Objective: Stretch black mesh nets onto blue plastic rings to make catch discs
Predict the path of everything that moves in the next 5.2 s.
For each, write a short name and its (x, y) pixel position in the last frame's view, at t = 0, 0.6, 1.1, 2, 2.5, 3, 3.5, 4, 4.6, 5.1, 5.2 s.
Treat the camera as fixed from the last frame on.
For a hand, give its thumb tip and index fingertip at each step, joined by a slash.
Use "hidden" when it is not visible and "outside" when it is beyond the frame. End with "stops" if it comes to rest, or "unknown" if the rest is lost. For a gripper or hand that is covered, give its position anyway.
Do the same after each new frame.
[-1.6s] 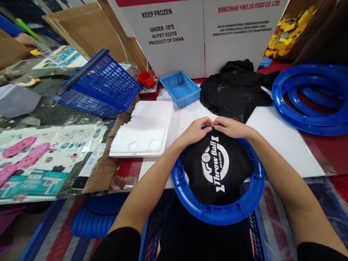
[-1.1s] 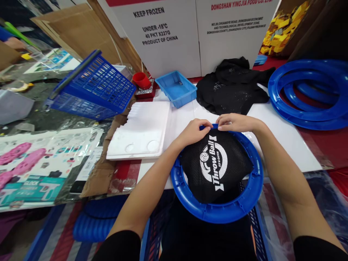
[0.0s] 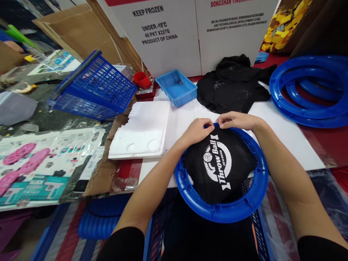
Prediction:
blue plastic ring: (221, 173) (222, 173) (222, 172) (217, 171) (214, 178) (214, 179) (214, 176) (216, 175) (217, 173) stops
black mesh net with white logo: (219, 163) (219, 163) (219, 163) (214, 163) (211, 171) (210, 171) (210, 168) (210, 167) (212, 165) stops
left hand: (213, 127)/(214, 131) (217, 129)/(219, 129) (217, 127)/(219, 127) (210, 131)/(209, 132) (207, 133)/(209, 134) (203, 132)/(207, 133) (203, 134)/(203, 134) (204, 129)/(204, 131) (207, 128)/(208, 127) stops
right hand: (221, 128)/(221, 128) (222, 128)/(221, 129) (221, 127)/(220, 128) (221, 129)/(222, 128) (214, 133)/(217, 133) (217, 135)/(220, 135) (207, 136)/(208, 137) (211, 131)/(214, 133) (213, 128)/(217, 131) stops

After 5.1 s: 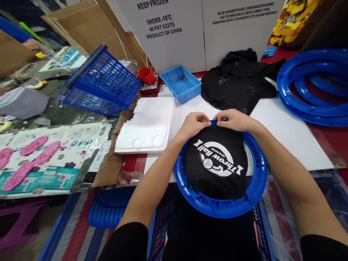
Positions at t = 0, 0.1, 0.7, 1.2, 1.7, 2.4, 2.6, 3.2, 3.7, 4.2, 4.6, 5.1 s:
blue plastic ring: (221, 169) (221, 169) (220, 166) (221, 167) (221, 168) (221, 167) (221, 168) (221, 167) (219, 171) (219, 170) (217, 172) (229, 166)
black mesh net with white logo: (216, 161) (216, 161) (216, 159) (218, 159) (218, 160) (218, 161) (218, 160) (218, 160) (216, 164) (217, 163) (214, 166) (226, 162)
left hand: (211, 124)/(209, 123) (211, 124)/(209, 124) (210, 128)/(205, 130) (213, 125)/(213, 126) (212, 122)/(213, 124) (211, 123)/(211, 124) (211, 124)/(212, 125) (212, 122)/(213, 124) (213, 129)/(212, 129) (212, 129)/(219, 128) (206, 129)/(201, 134) (210, 136)/(203, 134)
right hand: (218, 124)/(221, 126) (218, 124)/(220, 126) (221, 127)/(221, 126) (217, 124)/(217, 126) (219, 121)/(219, 123) (219, 123)/(217, 124) (216, 124)/(215, 127) (217, 123)/(215, 124) (222, 128)/(223, 130) (219, 123)/(219, 126) (221, 129)/(226, 128) (231, 140)/(228, 134)

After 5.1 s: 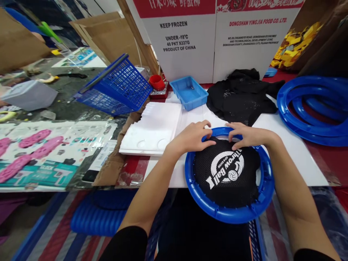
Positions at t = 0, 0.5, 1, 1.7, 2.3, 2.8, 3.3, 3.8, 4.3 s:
blue plastic ring: (229, 175) (228, 177) (226, 175) (225, 172) (225, 173) (225, 173) (225, 175) (224, 182) (224, 184)
black mesh net with white logo: (227, 171) (225, 173) (223, 171) (224, 166) (224, 168) (224, 169) (224, 170) (223, 178) (223, 177)
left hand: (214, 144)/(207, 142) (217, 141)/(214, 141) (216, 142)/(215, 142) (218, 135)/(219, 135) (218, 132)/(219, 133) (218, 132)/(219, 129) (218, 135)/(222, 136) (222, 159)/(217, 149) (217, 137)/(218, 139)
right hand: (233, 150)/(231, 144) (238, 154)/(242, 150) (236, 154)/(237, 148) (252, 146)/(253, 147) (253, 144)/(252, 146) (252, 143)/(252, 146) (255, 145)/(251, 143) (235, 155)/(234, 150) (240, 142)/(241, 144)

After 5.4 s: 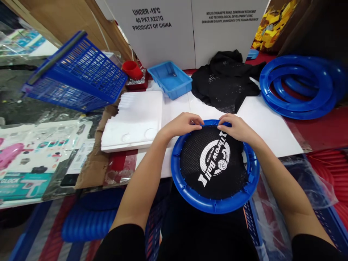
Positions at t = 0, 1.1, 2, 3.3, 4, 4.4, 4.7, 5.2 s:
blue plastic ring: (215, 166) (213, 165) (214, 164) (208, 162) (216, 163) (217, 160) (218, 161) (219, 165)
black mesh net with white logo: (214, 161) (212, 160) (213, 158) (208, 157) (216, 157) (218, 156) (218, 156) (219, 160)
left hand: (202, 128)/(204, 127) (212, 125)/(214, 122) (213, 121)/(214, 121) (205, 124)/(203, 125) (205, 130)/(205, 130) (210, 134)/(208, 130) (213, 135)/(209, 130) (210, 133)/(209, 130)
right hand: (219, 126)/(219, 127) (220, 122)/(221, 124) (221, 122)/(222, 124) (228, 153)/(224, 141) (237, 145)/(228, 130) (231, 146)/(229, 128) (226, 137)/(227, 132) (226, 139)/(230, 135)

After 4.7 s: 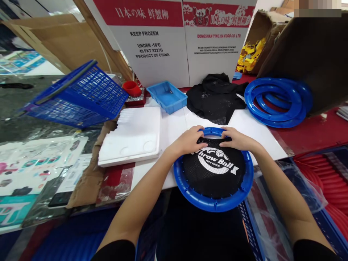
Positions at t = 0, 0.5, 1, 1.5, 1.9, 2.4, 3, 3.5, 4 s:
left hand: (207, 145)/(204, 140) (205, 143)/(204, 140) (202, 132)/(203, 134) (203, 132)/(203, 131) (204, 131)/(204, 130) (203, 134)/(204, 133) (203, 133)/(206, 134) stops
right hand: (220, 146)/(220, 141) (219, 148)/(223, 144) (222, 134)/(222, 135) (220, 132)/(220, 134) (221, 133)/(223, 135) stops

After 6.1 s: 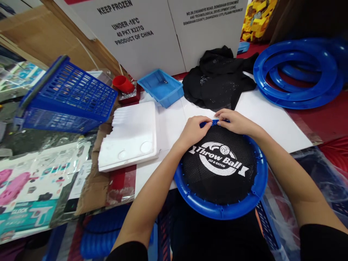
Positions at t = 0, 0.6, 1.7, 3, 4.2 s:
blue plastic ring: (221, 169) (219, 171) (225, 181) (211, 166) (173, 243)
black mesh net with white logo: (219, 162) (219, 164) (223, 175) (214, 155) (170, 228)
blue plastic ring: (295, 72) (298, 70) (285, 44) (211, 169) hidden
left hand: (212, 124)/(214, 125) (227, 156)/(232, 138) (211, 203)/(218, 192) (222, 212)/(209, 176) outside/(174, 242)
right hand: (217, 123)/(221, 126) (259, 98)/(266, 85) (282, 81)/(283, 81) (272, 205)/(253, 182) unknown

